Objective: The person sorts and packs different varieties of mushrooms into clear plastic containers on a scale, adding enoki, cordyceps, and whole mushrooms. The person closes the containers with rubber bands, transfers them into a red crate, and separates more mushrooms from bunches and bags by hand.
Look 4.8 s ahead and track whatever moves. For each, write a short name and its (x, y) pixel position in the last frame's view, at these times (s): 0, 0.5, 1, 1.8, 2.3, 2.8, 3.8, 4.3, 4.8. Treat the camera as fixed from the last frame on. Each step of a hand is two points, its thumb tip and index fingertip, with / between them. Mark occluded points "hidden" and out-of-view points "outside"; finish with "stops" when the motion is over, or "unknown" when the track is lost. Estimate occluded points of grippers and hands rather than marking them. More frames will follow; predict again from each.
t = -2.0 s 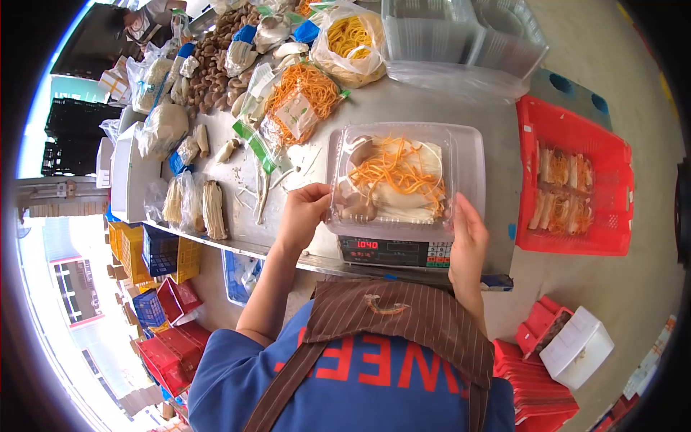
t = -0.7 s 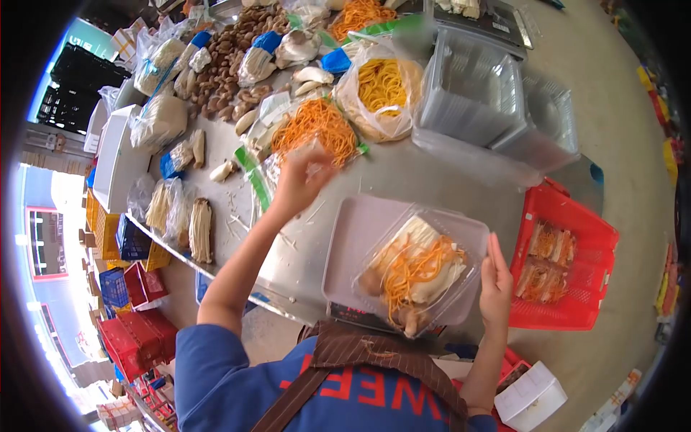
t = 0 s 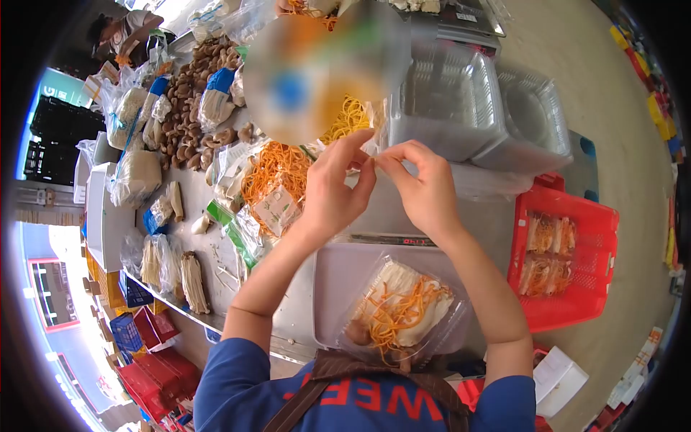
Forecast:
filled clear mushroom container: (401, 308) (397, 316) (440, 274) (567, 240) stops
open clear clamshell container: hidden hidden hidden hidden hidden (463, 161) (384, 281) (386, 294) (387, 290)
left hand: (367, 161)/(371, 135) (382, 284)/(388, 229) (453, 372)/(464, 261) (465, 364)/(462, 353) (304, 344)/(304, 336) (242, 274)/(230, 260) (270, 279)/(268, 275) (251, 279)/(248, 265) (196, 277)/(186, 275)
right hand: (379, 168)/(385, 159) (463, 323)/(468, 335) (511, 332)/(510, 300) (545, 310)/(551, 302) (470, 128)/(470, 120) (455, 247)/(458, 232) (371, 342)/(374, 338) (362, 370)/(368, 337) (209, 306)/(211, 293)

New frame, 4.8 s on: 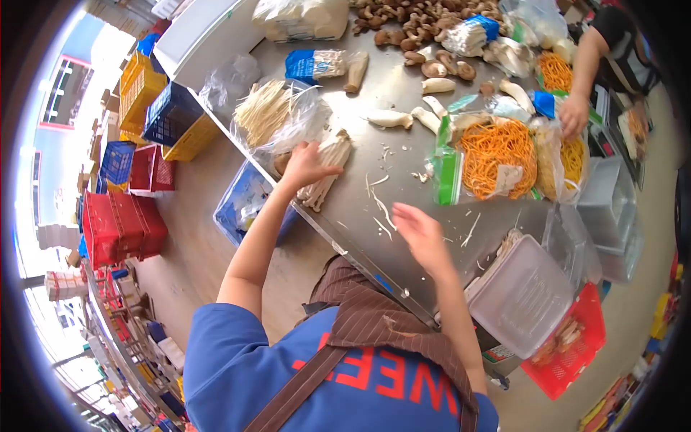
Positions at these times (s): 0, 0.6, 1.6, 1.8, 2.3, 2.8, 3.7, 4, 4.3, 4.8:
bunch of long white mushrooms: (325, 170) (356, 171) (355, 146) (470, 175) (537, 300) (535, 307) (531, 300) stops
left hand: (337, 165)/(314, 152) (359, 173)/(363, 154) (355, 133)/(376, 125) (481, 173)/(498, 168) (535, 302)/(548, 301) (523, 319)/(559, 300) (488, 261)/(489, 250) (425, 253)/(423, 248) (449, 274)/(444, 270) (443, 283)/(441, 275)
right hand: (395, 221)/(396, 205) (345, 176)/(356, 160) (385, 206)/(410, 182) (492, 335)/(537, 306) (496, 337)/(503, 335) (563, 336)/(568, 330) (551, 252)/(556, 248) (643, 229)/(641, 225) unknown

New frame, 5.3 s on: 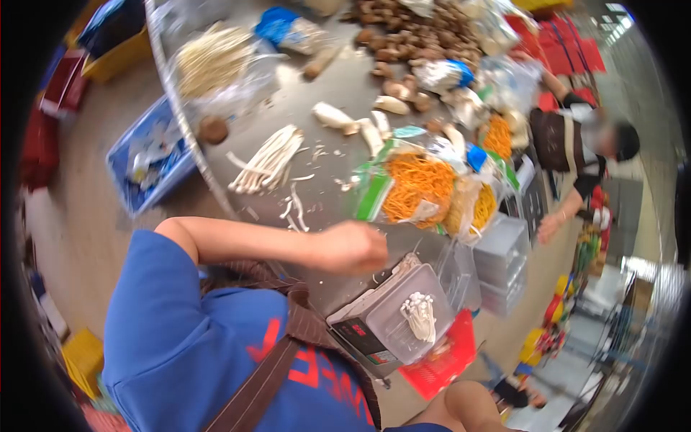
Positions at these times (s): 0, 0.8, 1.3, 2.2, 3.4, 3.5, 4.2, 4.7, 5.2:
king oyster mushroom: (455, 140) (456, 148) (477, 155) (448, 333) hidden hidden (438, 318) stops
large bag of enoki mushrooms: outside outside outside outside outside outside outside (354, 247) (328, 269)

